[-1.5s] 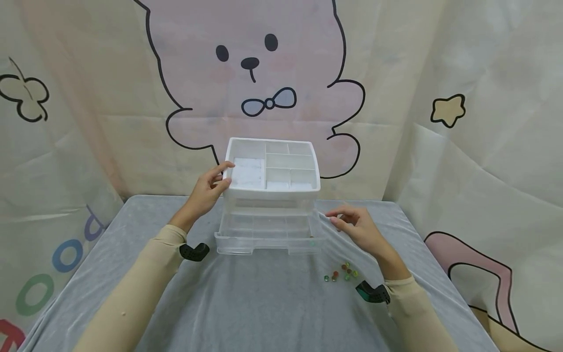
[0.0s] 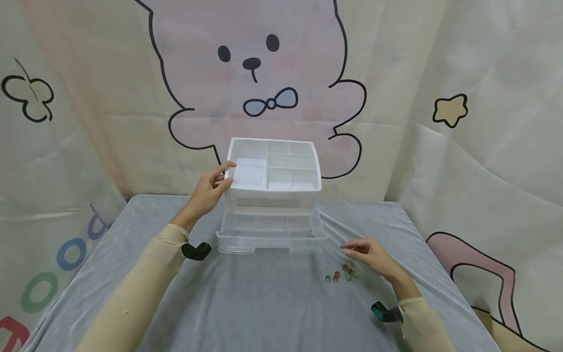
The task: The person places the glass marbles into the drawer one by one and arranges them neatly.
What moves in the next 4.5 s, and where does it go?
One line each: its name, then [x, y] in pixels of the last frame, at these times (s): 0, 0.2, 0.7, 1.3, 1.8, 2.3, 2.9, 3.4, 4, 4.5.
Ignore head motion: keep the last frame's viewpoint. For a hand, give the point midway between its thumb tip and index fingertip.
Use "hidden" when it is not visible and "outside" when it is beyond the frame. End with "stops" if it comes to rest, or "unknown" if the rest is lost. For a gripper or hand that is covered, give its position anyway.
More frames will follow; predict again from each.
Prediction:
yellow-green glass marble: [349, 265] [349, 265] [349, 265] [349, 264] [349, 266] [349, 265] [349, 265] [350, 261] [352, 250] [348, 242]
right hand: [349, 251] [351, 255] [354, 265] [354, 267] [354, 267] [354, 266] [354, 267] [357, 264] [357, 252] [353, 244]

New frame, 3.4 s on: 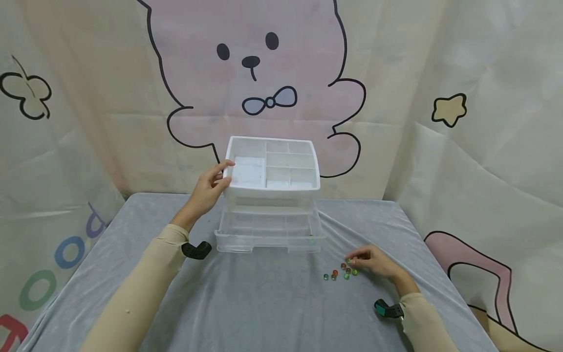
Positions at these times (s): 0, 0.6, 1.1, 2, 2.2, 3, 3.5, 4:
yellow-green glass marble: [347, 260] [350, 249] [346, 241] [339, 233] [338, 231] [332, 225] [324, 220] [318, 216]
right hand: [354, 262] [355, 251] [351, 243] [346, 236] [345, 233] [339, 227] [330, 223] [323, 219]

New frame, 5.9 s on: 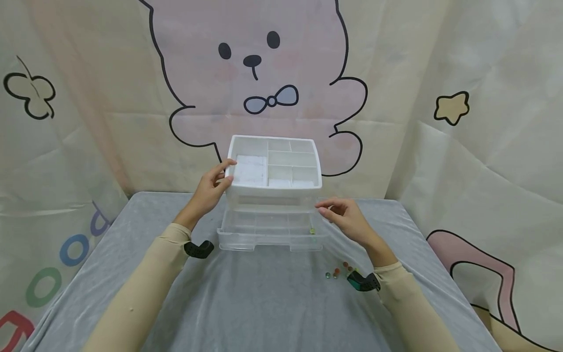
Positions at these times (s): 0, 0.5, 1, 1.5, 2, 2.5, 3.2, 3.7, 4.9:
right hand: [323, 211] [332, 212] [338, 216] [344, 225] [344, 236] [347, 251] [357, 264] [361, 272] [359, 274]

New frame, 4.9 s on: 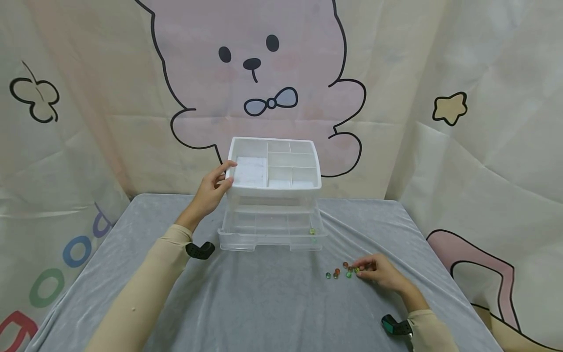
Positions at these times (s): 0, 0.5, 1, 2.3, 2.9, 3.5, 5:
yellow-green glass marble: [357, 270] [358, 270] [357, 265] [342, 251] [336, 245] [331, 240] [328, 218]
right hand: [359, 274] [360, 272] [361, 267] [346, 253] [340, 249] [335, 242] [333, 222]

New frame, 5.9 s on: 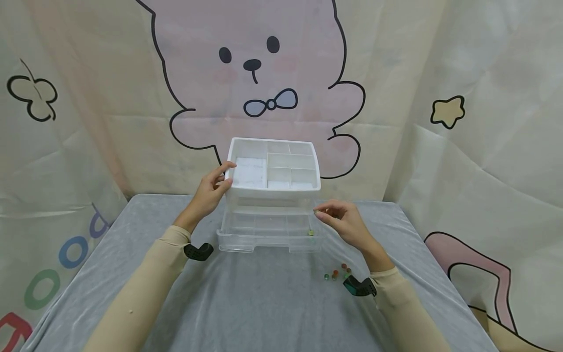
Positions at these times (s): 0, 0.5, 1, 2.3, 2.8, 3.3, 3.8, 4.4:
yellow-green glass marble: [315, 212] [310, 208] [309, 208] [310, 228] stops
right hand: [321, 215] [316, 212] [314, 211] [323, 210] [333, 213] [338, 225] [341, 240] [344, 251]

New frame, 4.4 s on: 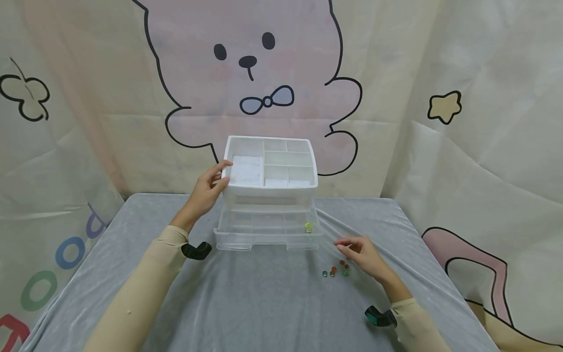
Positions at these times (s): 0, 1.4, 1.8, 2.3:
right hand: [342, 248] [351, 269] stops

